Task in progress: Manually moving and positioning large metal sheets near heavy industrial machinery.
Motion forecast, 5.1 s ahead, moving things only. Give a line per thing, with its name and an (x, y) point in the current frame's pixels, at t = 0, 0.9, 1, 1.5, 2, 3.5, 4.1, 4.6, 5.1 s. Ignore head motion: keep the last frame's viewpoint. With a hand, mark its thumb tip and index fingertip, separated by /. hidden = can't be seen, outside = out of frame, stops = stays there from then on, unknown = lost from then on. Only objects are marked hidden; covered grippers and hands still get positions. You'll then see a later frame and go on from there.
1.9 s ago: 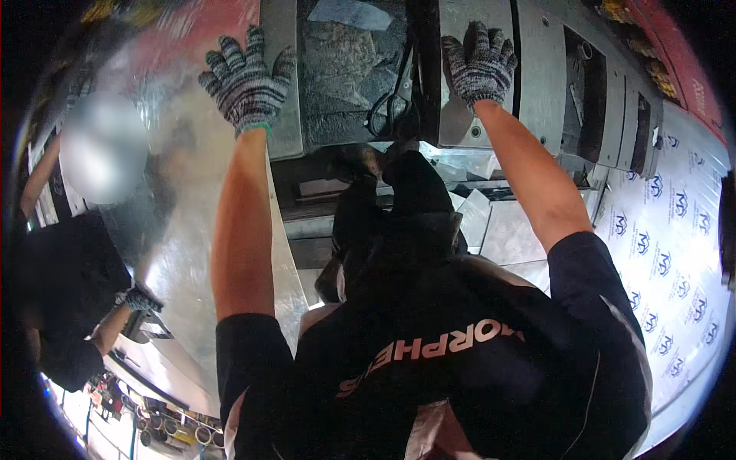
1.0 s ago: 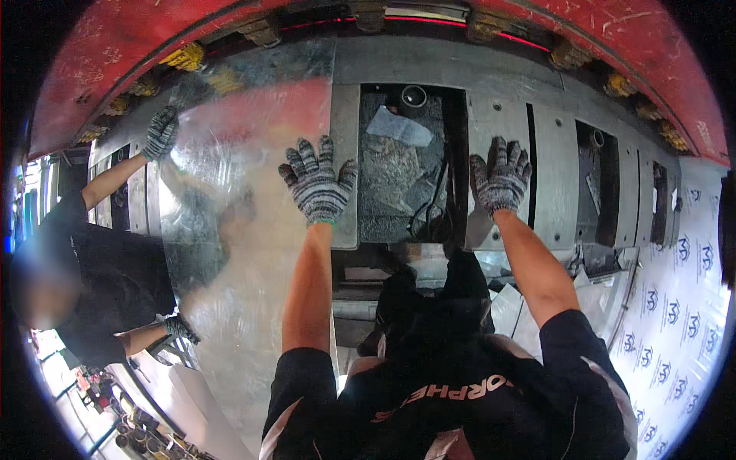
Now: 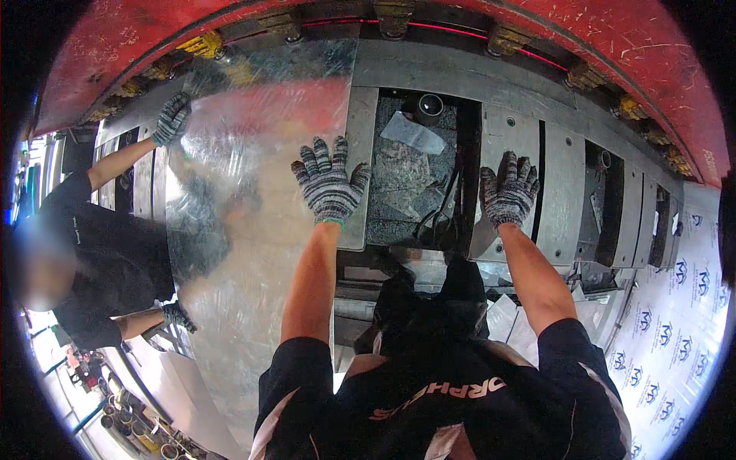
large shiny metal sheet: (253, 230) (255, 252) (255, 252) (254, 247) (259, 255) (287, 289) (268, 267) (265, 267) (273, 254)
left hand: (362, 167)/(337, 139) (367, 168)/(341, 139) (369, 168)/(343, 139) (363, 161)/(339, 134) (365, 183)/(336, 161) (331, 377)/(354, 367) (326, 372)/(337, 356) (369, 309)/(361, 293) (358, 327)/(337, 310)
right hand: (487, 171)/(514, 153) (491, 173)/(515, 155) (492, 174)/(516, 156) (490, 166)/(515, 149) (489, 168)/(514, 151) (423, 232)/(423, 214) (325, 297)/(340, 291) (326, 271)/(346, 263) (343, 289)/(348, 284)

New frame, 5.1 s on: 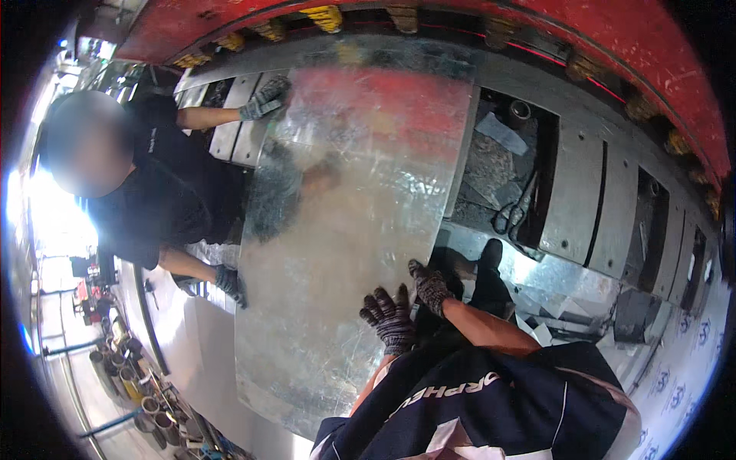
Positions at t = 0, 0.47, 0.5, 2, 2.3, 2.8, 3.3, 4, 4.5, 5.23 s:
large shiny metal sheet: (345, 224) (338, 221) (338, 219) (340, 194) (342, 199) (338, 200) (336, 199) (341, 206) (345, 212) (336, 215)
left hand: (411, 313)/(396, 289) (423, 290)/(411, 264) (423, 285)/(411, 258) (425, 272)/(407, 239) (427, 270)/(411, 239) (427, 273)/(413, 237) (459, 199)/(431, 162) unknown
right hand: (407, 269)/(410, 270) (411, 234)/(417, 246) (413, 228)/(418, 240) (407, 224)/(416, 218) (412, 214)/(418, 223) (484, 210)/(490, 206) (550, 194)/(577, 186) unknown

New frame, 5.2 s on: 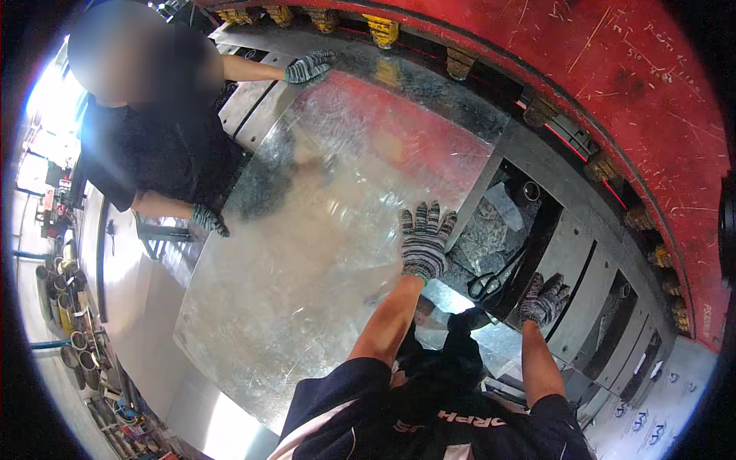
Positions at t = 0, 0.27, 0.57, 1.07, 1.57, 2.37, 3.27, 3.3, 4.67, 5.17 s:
large shiny metal sheet: (328, 230) (329, 229) (334, 226) (340, 218) (337, 220) (343, 223) (344, 224) (343, 224) (328, 250) (312, 259)
left hand: (447, 256)/(450, 212) (447, 256)/(450, 211) (446, 257)/(448, 213) (447, 254)/(447, 211) (445, 253)/(445, 212) (447, 253)/(447, 212) (449, 248)/(447, 209) (449, 248)/(447, 209) (408, 302)/(401, 287) (305, 392)/(324, 377)

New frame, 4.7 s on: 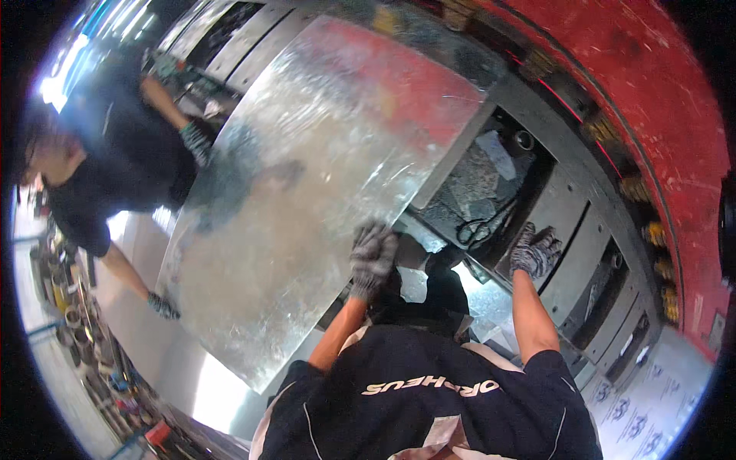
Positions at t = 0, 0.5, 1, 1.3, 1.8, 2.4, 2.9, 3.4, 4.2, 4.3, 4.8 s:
large shiny metal sheet: (316, 184) (301, 200) (304, 192) (347, 156) (324, 145) (346, 127) (338, 128) (344, 109) (361, 95) (366, 98) (356, 102)
left hand: (396, 243)/(390, 228) (286, 341)/(306, 325) (317, 304)/(315, 292) (352, 295)/(350, 279) (319, 286)/(310, 265) (322, 259)/(305, 232) (304, 265)/(300, 246) (337, 249)/(333, 225) (354, 243)/(345, 220) (355, 245)/(346, 222) (357, 250)/(342, 224)
right hand: (535, 229)/(560, 235) (490, 227)/(513, 221) (342, 283)/(333, 269) (360, 235)/(366, 237) (388, 218)/(391, 229) (409, 184)/(420, 199) (399, 167)/(446, 157) (425, 139)/(461, 130) (438, 126)/(470, 118) (441, 127)/(473, 118) unknown

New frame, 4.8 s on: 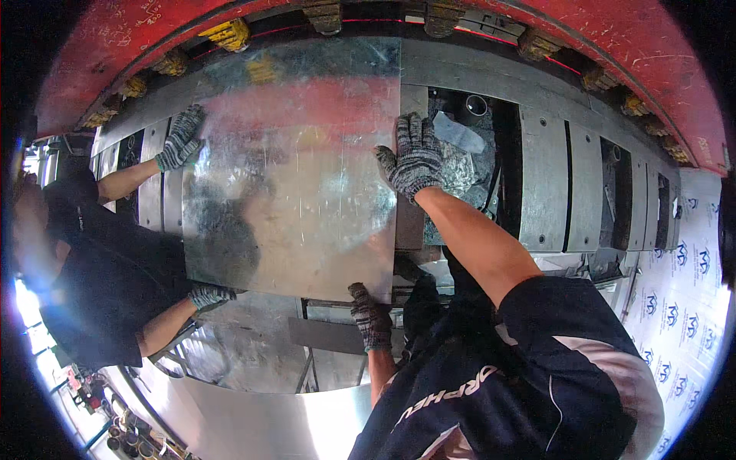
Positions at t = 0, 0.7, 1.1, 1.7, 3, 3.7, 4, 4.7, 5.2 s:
left hand: (385, 298)/(357, 286) (374, 287)/(355, 272) (376, 287)/(363, 269) (349, 289)/(341, 283) (426, 226)/(383, 197) (426, 227)/(385, 199) unknown

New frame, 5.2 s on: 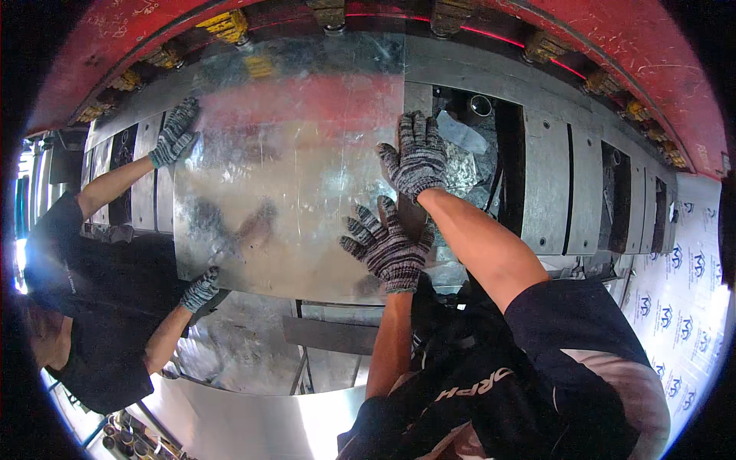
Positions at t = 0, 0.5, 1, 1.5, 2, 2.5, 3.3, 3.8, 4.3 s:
large shiny metal sheet: (290, 161) (288, 178) (272, 226) (273, 208) (273, 208) hidden hidden hidden hidden
left hand: (426, 227)/(382, 197) (403, 240)/(353, 232) (348, 316)/(316, 339) (428, 339)/(414, 340) (467, 353)/(466, 354) (471, 355)/(460, 352) (551, 314)/(545, 309) (635, 263)/(625, 266) (669, 266)/(669, 264)

